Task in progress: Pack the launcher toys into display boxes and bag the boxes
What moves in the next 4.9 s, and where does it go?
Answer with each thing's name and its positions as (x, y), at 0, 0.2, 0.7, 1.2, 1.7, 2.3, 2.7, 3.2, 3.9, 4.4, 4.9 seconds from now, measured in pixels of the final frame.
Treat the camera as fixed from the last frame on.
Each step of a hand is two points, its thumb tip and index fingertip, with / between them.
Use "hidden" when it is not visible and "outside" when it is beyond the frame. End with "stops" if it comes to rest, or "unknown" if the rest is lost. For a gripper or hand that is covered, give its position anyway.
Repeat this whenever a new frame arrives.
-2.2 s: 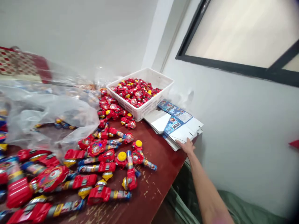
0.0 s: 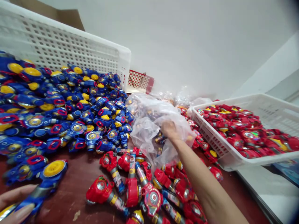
printed tube with blue cap: hidden hidden hidden (156, 138) (119, 208) outside outside outside outside outside outside

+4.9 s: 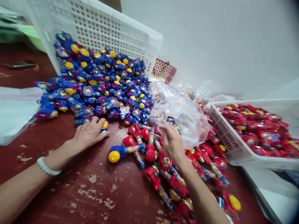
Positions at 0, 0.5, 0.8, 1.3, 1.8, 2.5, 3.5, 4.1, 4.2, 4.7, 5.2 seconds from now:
blue launcher toy head: (103, 126) (101, 132) (105, 148) (111, 160) (111, 153) (109, 147) (116, 134) stops
printed tube with blue cap: hidden hidden (155, 141) (138, 167) (130, 161) (129, 157) (119, 153) stops
blue launcher toy head: hidden hidden (81, 124) (81, 124) (81, 124) (81, 124) (90, 117) (106, 143) (104, 146) (104, 145) (75, 123)
printed tube with blue cap: hidden hidden hidden hidden hidden hidden hidden (127, 159) (126, 162) (123, 160) (93, 134)
left hand: (108, 129)/(104, 122) (109, 129)/(106, 124) (112, 139)/(108, 137) (117, 158)/(113, 157) (118, 147)/(110, 150) (115, 144)/(110, 145) (94, 125)/(95, 115) (115, 148)/(110, 133) (114, 151)/(111, 136) (112, 151)/(110, 138) (86, 122)/(83, 115)
right hand: (162, 131)/(159, 127) (167, 130)/(169, 129) (156, 140)/(161, 134) (133, 169)/(130, 164) (130, 168)/(128, 161) (131, 159)/(130, 162) (174, 132)/(171, 132) (127, 165)/(126, 156) (126, 169)/(126, 156) (121, 166)/(122, 162) (159, 134)/(155, 133)

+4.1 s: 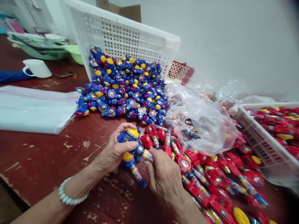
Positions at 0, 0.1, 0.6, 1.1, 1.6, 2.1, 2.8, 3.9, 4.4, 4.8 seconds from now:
blue launcher toy head: (130, 139) (128, 141) (128, 140) (102, 121) stops
printed tube with blue cap: (148, 156) (147, 158) (144, 155) (118, 130) (119, 127) stops
blue launcher toy head: hidden hidden hidden hidden (143, 114) (143, 131) (143, 171) (138, 138) (127, 143) (127, 143)
printed tube with blue cap: hidden hidden hidden hidden hidden (196, 129) (160, 170) (153, 145) (136, 160) (136, 160)
printed tube with blue cap: hidden hidden hidden hidden hidden hidden hidden hidden (190, 122) (181, 142)
left hand: (138, 143)/(133, 130) (137, 145)/(134, 133) (135, 147)/(133, 134) (112, 120)/(109, 114) (140, 115)/(149, 114) unknown
right hand: (147, 161)/(146, 153) (147, 165)/(146, 153) (142, 161)/(142, 158) (177, 136)/(172, 134) (187, 131)/(189, 129) (204, 124)/(200, 125) (161, 176)/(157, 166) (166, 141)/(163, 137) (188, 128)/(187, 127) (186, 140)/(184, 137)

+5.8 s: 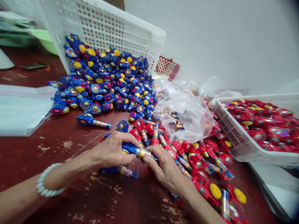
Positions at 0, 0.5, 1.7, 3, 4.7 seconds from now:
blue launcher toy head: (130, 149) (128, 150) (120, 145) stops
printed tube with blue cap: (148, 154) (148, 156) (138, 147) stops
blue launcher toy head: hidden hidden (129, 106) (130, 140) (131, 133)
printed tube with blue cap: hidden hidden (179, 115) (149, 148) (145, 137)
left hand: (131, 157)/(139, 152) (133, 150)/(141, 147) (135, 110)/(132, 108) (133, 148)/(134, 143) unknown
right hand: (144, 156)/(144, 159) (148, 146)/(147, 156) (180, 119)/(179, 117) (151, 153)/(149, 148) (179, 119)/(178, 116)

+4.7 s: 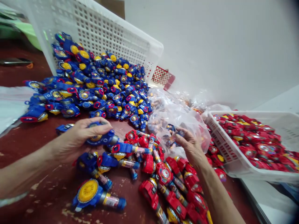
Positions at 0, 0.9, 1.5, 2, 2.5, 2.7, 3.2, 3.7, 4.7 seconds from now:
blue launcher toy head: hidden (112, 181) (107, 158) (114, 147) outside stops
printed tube with blue cap: (176, 131) (155, 169) (140, 158) (145, 148) (123, 181) stops
blue launcher toy head: (34, 114) (34, 114) (34, 114) (34, 114) (42, 111) (42, 116) (104, 161) (115, 174) (122, 150)
printed tube with blue cap: hidden hidden hidden hidden hidden hidden (156, 150) (147, 173) (142, 159)
right hand: (176, 134)/(175, 130) (145, 178)/(144, 169) (138, 169)/(136, 156) (142, 152)/(140, 150) (181, 137)/(177, 135) (171, 141)/(169, 140) (157, 154)/(160, 146) (146, 178)/(144, 182) (142, 164)/(141, 163)

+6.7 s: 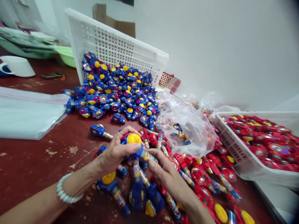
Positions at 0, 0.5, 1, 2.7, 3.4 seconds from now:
blue launcher toy head: (133, 144) (136, 142) (136, 136) (127, 145) (127, 145)
printed tube with blue cap: (150, 159) (150, 154) (151, 152) (142, 155) (142, 155)
left hand: (141, 146)/(137, 137) (143, 140)/(141, 136) (145, 133)/(142, 128) (129, 117)/(125, 113) unknown
right hand: (149, 160)/(147, 159) (150, 155)/(148, 156) (160, 143)/(155, 154) (183, 147)/(185, 146) (188, 148)/(188, 146)

